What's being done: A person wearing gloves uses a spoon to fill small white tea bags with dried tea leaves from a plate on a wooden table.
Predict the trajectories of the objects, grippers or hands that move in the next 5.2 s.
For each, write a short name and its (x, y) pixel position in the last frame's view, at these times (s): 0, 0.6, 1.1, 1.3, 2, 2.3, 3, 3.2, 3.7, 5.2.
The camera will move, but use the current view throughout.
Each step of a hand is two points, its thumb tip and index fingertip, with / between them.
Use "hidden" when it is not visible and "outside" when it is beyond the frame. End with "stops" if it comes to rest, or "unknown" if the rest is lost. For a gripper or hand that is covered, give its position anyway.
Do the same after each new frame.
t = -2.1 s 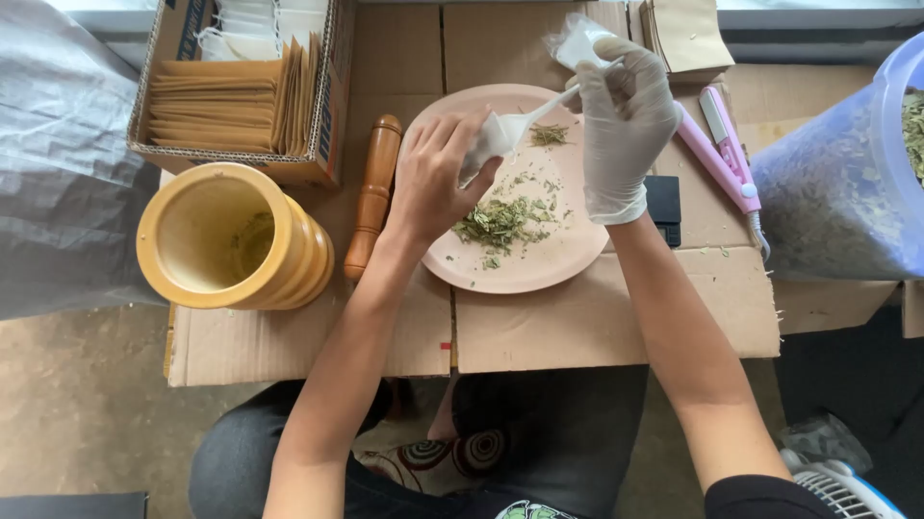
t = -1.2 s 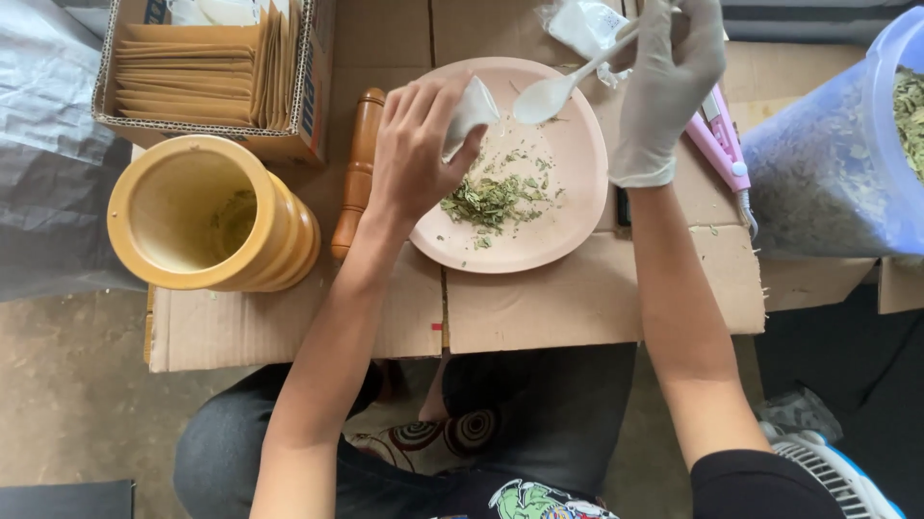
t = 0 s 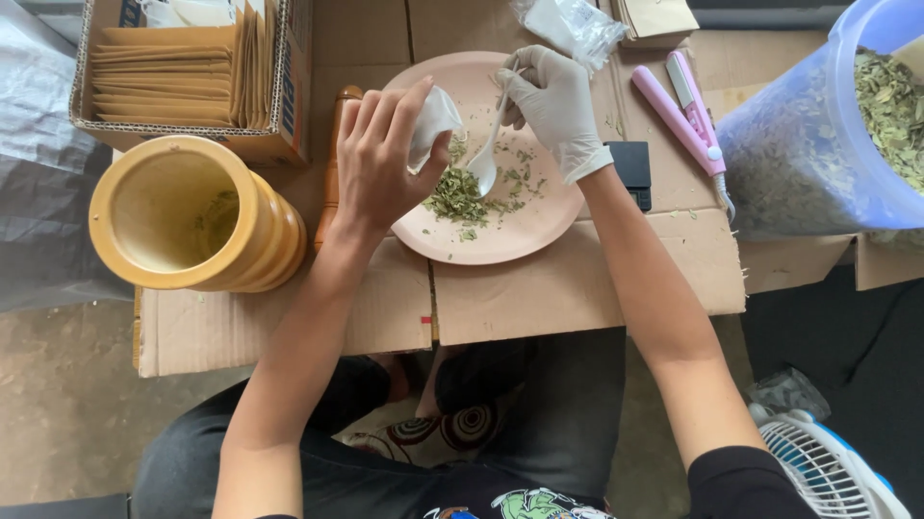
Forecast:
white plastic spoon: (491, 144) (496, 152) (505, 154) (504, 156) (534, 97) (535, 96) (478, 147) (476, 150) (498, 127) (518, 100)
small white tea bag: (435, 121) (459, 137) (455, 128) (454, 126) (452, 128) (444, 120) (431, 109) (431, 110) (427, 106) (470, 133)
left hand: (443, 130)/(428, 84) (465, 146)/(457, 108) (460, 138)/(452, 98) (459, 136)/(451, 97) (461, 138)/(451, 92) (452, 130)/(440, 87) (440, 119)/(423, 78) (439, 117)/(423, 76) (435, 115)/(418, 74) (476, 149)/(469, 103)
right hand: (496, 73)/(501, 79) (500, 87)/(501, 92) (509, 87)/(506, 91) (509, 88)/(504, 89) (589, 20)/(584, 32) (594, 16)/(590, 25) (501, 87)/(506, 92) (496, 91)/(501, 97) (538, 57)/(536, 63) (569, 46)/(568, 51)

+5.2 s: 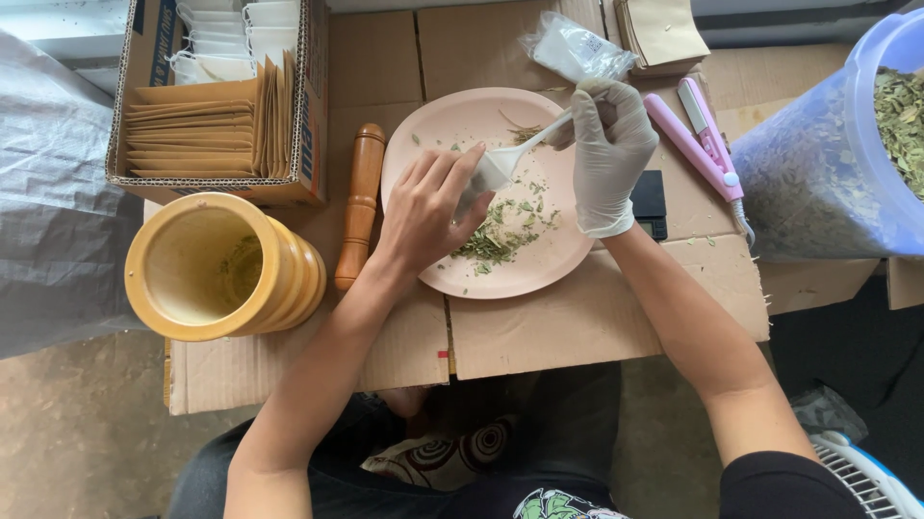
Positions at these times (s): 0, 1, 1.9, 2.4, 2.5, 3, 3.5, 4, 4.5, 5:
white plastic spoon: (530, 143) (540, 117) (501, 126) (494, 133) (493, 137) (493, 164) (519, 145) (534, 138) stops
small white tea bag: (484, 176) (431, 143) (420, 150) (426, 160) (427, 157) (431, 160) (437, 164) (440, 167) (447, 171) (457, 174)
left hand: (490, 191)/(481, 148) (400, 141)/(407, 145) (460, 156)/(394, 102) (452, 153)/(413, 101) (452, 151)/(414, 101) (464, 160)/(416, 103) (470, 168)/(435, 106) (468, 169)/(431, 109) (470, 178)/(439, 113) (481, 184)/(448, 116)
right hand: (579, 91)/(578, 95) (624, 96)/(625, 107) (546, 102)/(550, 112) (537, 106)/(541, 115) (533, 109)/(538, 118) (526, 115)/(528, 120) (573, 83)/(568, 92) (603, 75)/(592, 84) (609, 76)/(597, 82) (600, 78)/(591, 85)

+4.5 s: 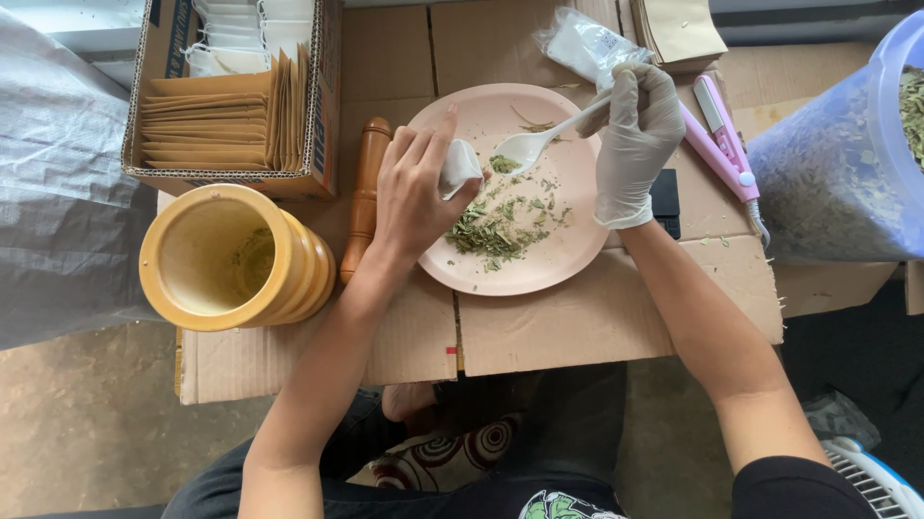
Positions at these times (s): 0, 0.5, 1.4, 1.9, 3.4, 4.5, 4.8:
white plastic spoon: (549, 136) (544, 136) (532, 134) (522, 146) (555, 184) (531, 205) (518, 206)
small white tea bag: (459, 167) (469, 170) (487, 162) (480, 160) (449, 160) (448, 185) (466, 217)
left hand: (481, 174)/(452, 108) (492, 180)/(461, 112) (480, 167)/(476, 118) (466, 153)/(479, 133) (458, 168)/(429, 110) (466, 206)/(460, 146) (502, 237)/(479, 195)
right hand: (626, 72)/(613, 79) (616, 74)/(606, 81) (607, 90)/(603, 93) (579, 136)/(578, 131) (574, 105)/(563, 111) (541, 131)/(545, 146) (533, 135)/(539, 150)

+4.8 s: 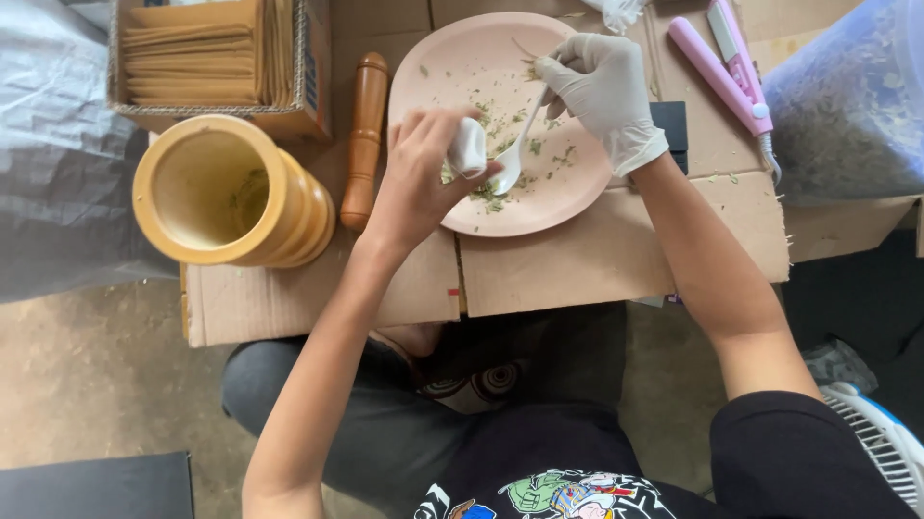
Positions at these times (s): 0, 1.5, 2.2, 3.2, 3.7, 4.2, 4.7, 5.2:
white plastic spoon: (520, 141) (509, 130) (538, 99) (509, 128) (509, 130) (492, 177) (521, 47) (525, 68)
small white tea bag: (466, 148) (443, 171) (451, 165) (470, 166) (476, 168) (476, 178) (448, 185) (466, 176)
left hand: (504, 169)/(480, 126) (488, 182)/(451, 149) (493, 174)/(453, 143) (506, 185)/(467, 127) (451, 162)/(456, 129) (448, 177)/(445, 147) (432, 170)/(424, 146) (447, 170)/(460, 163)
right hand: (536, 62)/(542, 79) (532, 52)/(532, 67) outside/(585, 17) (550, 57)/(549, 60) (544, 80)/(544, 73) (500, 175)/(510, 152) outside outside/(570, 13)

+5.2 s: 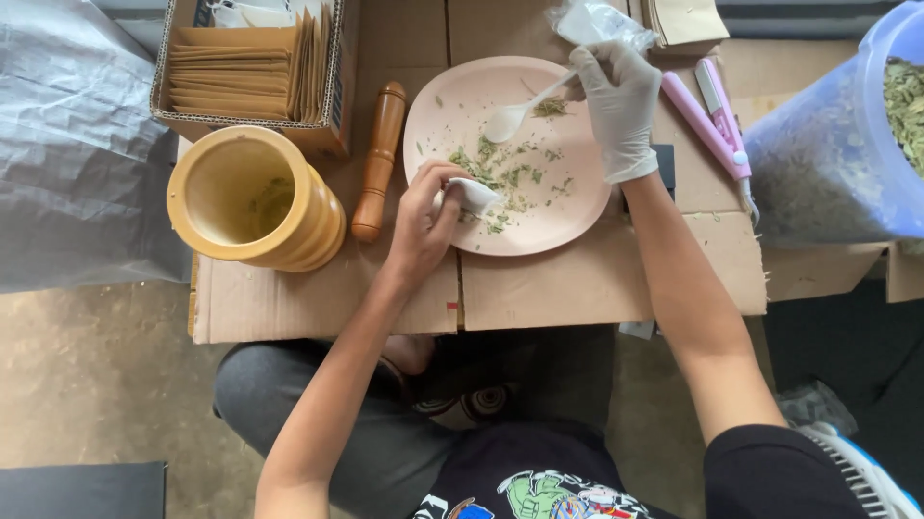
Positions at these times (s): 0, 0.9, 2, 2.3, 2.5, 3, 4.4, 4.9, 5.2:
white plastic spoon: (531, 104) (516, 116) (507, 135) (501, 147) (504, 149) (528, 129) (515, 133) (511, 139) (510, 146)
small white tea bag: (474, 195) (452, 191) (437, 183) (438, 182) (438, 181) (445, 187) (455, 187) (464, 186) (472, 189)
left hand: (457, 188)/(469, 183) (483, 202)/(465, 168) (474, 189)/(448, 151) (475, 189)/(446, 149) (476, 191)/(447, 149) (483, 198)/(451, 148) (489, 199)/(448, 137) (495, 197)/(457, 135) (498, 198)/(468, 137)
right hand: (576, 49)/(572, 60) (557, 66)/(554, 69) (544, 75)/(540, 96) (531, 86)/(528, 101) (532, 84)/(529, 100) (571, 52)/(558, 61) (567, 59)/(550, 69) (561, 74)/(553, 80) (556, 92)/(552, 95)

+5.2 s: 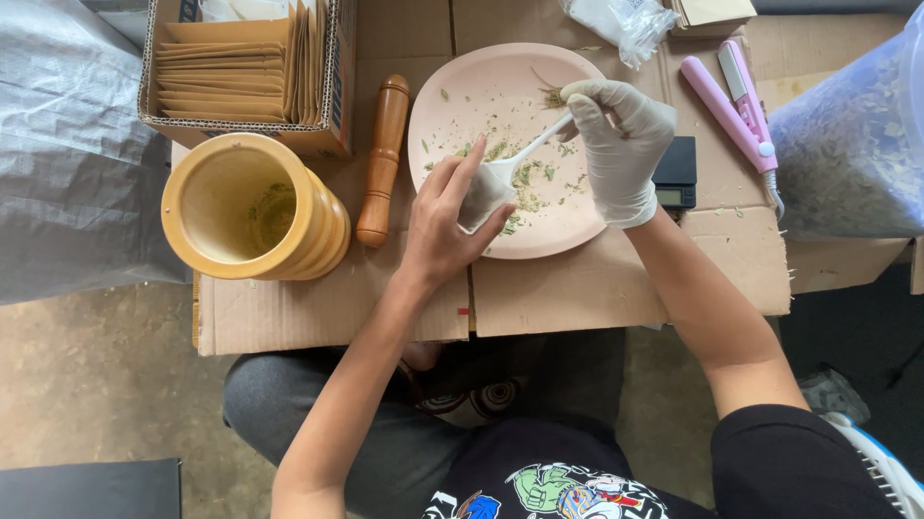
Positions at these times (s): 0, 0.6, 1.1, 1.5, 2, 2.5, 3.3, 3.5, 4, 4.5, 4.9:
white plastic spoon: (525, 151) (529, 148) (538, 146) (567, 144) (532, 211) (544, 202) stops
small white tea bag: (484, 195) (484, 173) (482, 170) (476, 178) (475, 187) (520, 171) (526, 186) (527, 190) (543, 204) (580, 208) (691, 184)
left hand: (511, 204)/(479, 139) (453, 178)/(453, 134) (449, 178)/(448, 136) (448, 183)/(443, 141) (454, 188)/(453, 158) (497, 176)/(497, 172) (500, 188)/(506, 185) (501, 190)/(507, 188) (517, 199)/(522, 194) (568, 196)/(568, 197) (683, 162)/(681, 167)
right hand: (575, 91)/(570, 93) (594, 141)/(576, 133) (615, 129)/(597, 119) (679, 133)/(660, 125) (569, 228)/(577, 215) (691, 207)/(706, 185) (690, 206)/(693, 186) (704, 207)/(714, 186) (541, 210)/(556, 194) (591, 208)/(605, 200) (710, 154)/(717, 150)

